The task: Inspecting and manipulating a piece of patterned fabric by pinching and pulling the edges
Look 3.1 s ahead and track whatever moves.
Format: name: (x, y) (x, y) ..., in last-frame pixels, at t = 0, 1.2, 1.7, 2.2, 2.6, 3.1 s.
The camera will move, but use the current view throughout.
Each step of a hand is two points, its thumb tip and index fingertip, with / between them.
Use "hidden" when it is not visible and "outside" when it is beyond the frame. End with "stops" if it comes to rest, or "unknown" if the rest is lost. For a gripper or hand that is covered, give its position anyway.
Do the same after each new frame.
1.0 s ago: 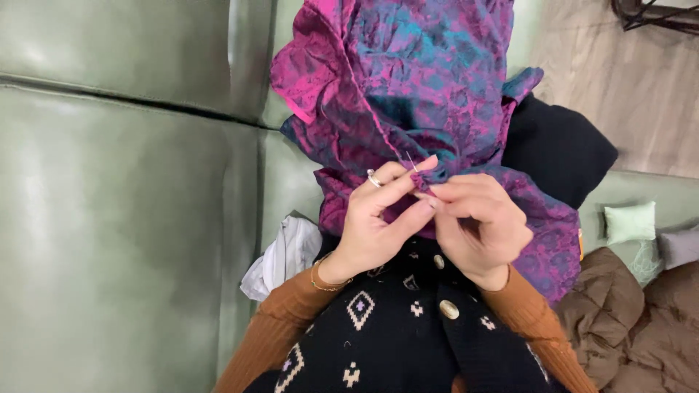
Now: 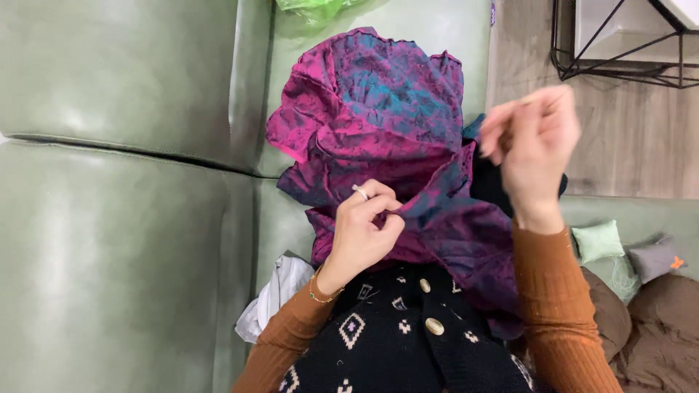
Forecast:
left hand: (392, 214)/(402, 213) (413, 212)/(414, 216) (414, 175)/(441, 195) (394, 176)/(414, 191) (374, 211)/(366, 237) (361, 126)/(335, 123)

